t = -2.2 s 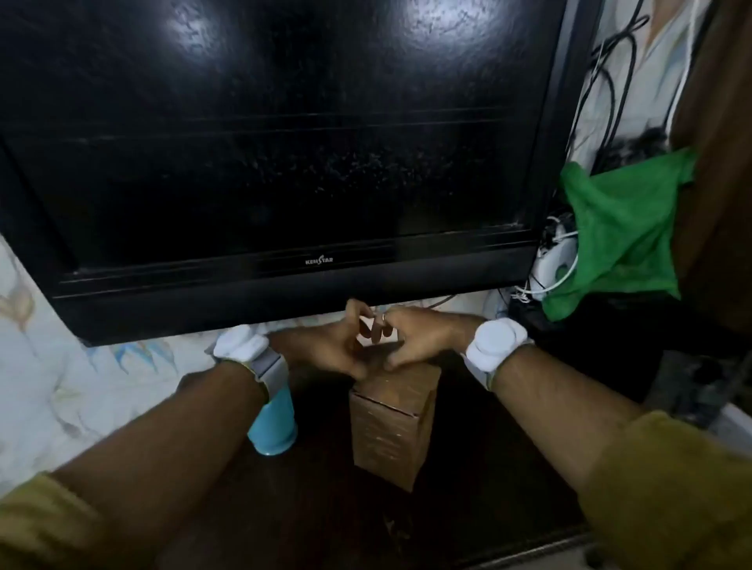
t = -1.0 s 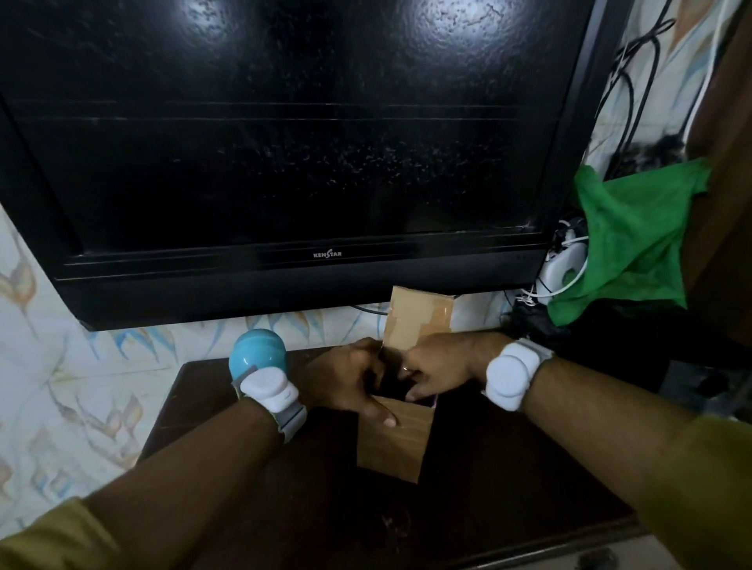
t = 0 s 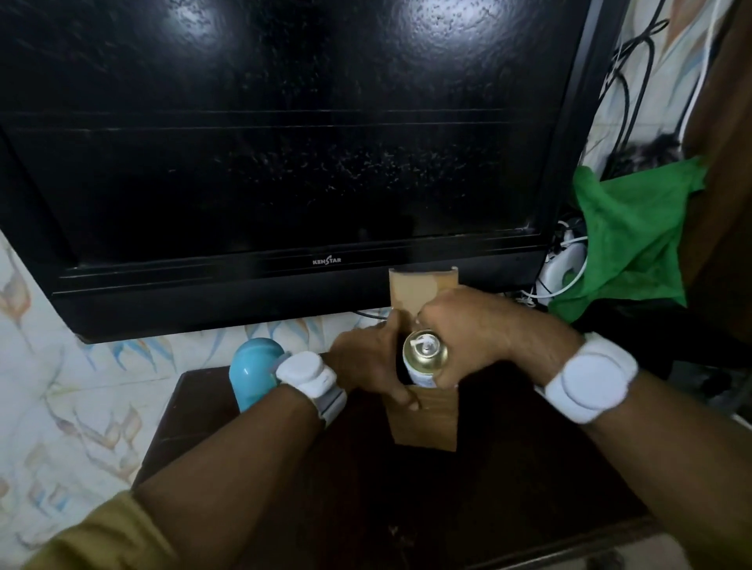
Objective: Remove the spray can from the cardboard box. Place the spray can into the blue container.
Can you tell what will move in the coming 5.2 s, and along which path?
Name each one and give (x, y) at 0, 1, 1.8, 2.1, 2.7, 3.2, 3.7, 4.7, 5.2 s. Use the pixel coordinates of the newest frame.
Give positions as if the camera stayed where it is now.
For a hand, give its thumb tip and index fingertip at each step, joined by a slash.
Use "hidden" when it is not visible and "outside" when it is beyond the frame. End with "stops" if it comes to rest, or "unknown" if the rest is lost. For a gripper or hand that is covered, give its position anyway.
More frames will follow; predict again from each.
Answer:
brown cardboard box: (423, 400) (395, 377) (391, 383) (391, 384) (392, 375) stops
white and blue spray can with gold top: (425, 360) (377, 469) (374, 473) (374, 473) (371, 473) (368, 473) (281, 441) (268, 420) (266, 420)
light blue air freshener dispenser: (257, 378) (257, 378) (257, 378) (257, 378) (259, 403) (247, 417) (243, 421) (228, 414) (230, 412)
left hand: (417, 407)/(409, 324) (395, 387)/(390, 332) (375, 354)/(380, 339) (364, 356)/(369, 347) (284, 346)/(271, 339) (277, 337)/(265, 330) (266, 345)/(263, 341) stops
right hand: (438, 382)/(435, 352) (391, 493)/(386, 454) (409, 349)/(398, 348) (404, 359)/(393, 360) (238, 465)/(280, 417) (370, 492)/(357, 402) (269, 459)/(288, 404) (244, 445)/(287, 407) (257, 435)/(286, 389)

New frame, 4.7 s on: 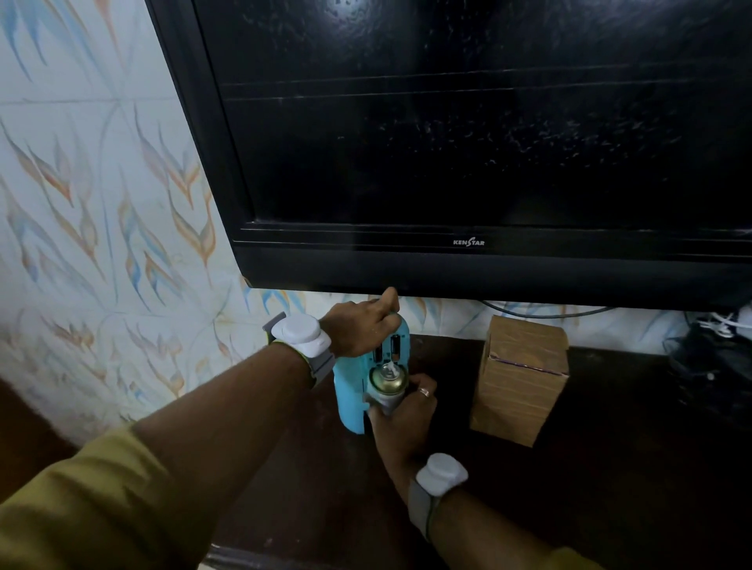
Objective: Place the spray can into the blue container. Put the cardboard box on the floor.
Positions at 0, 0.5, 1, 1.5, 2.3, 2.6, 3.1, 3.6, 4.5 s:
light blue air freshener dispenser: (362, 377) (362, 376) (364, 376) (377, 368) (369, 374) (373, 374) (372, 373) (371, 372) (361, 358)
left hand: (400, 316)/(395, 311) (395, 314)/(391, 311) (396, 309)/(389, 306) (384, 302)/(396, 295) (381, 367)/(392, 325) (388, 366)/(394, 323) (388, 364)/(394, 322) (381, 364)/(392, 321) (498, 387)/(508, 314)
right hand: (361, 407)/(404, 382) (374, 401)/(404, 365) (373, 401)/(396, 362) (387, 421)/(400, 364) (370, 394)/(386, 366) (366, 387)/(390, 360) (369, 392)/(392, 358) (375, 384)/(379, 357) (543, 399)/(524, 319)

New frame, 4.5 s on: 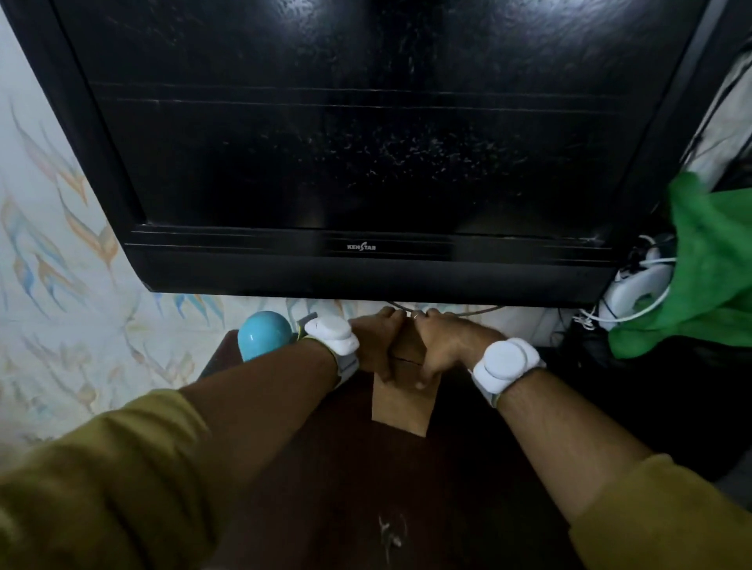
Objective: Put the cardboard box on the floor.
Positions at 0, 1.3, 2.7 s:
brown cardboard box: (407, 380) (37, 508) (145, 456)
left hand: (387, 382)/(402, 314) outside/(32, 452) (125, 451)/(140, 411)
right hand: (421, 391)/(415, 318) (40, 529)/(53, 453) (144, 456)/(159, 459)

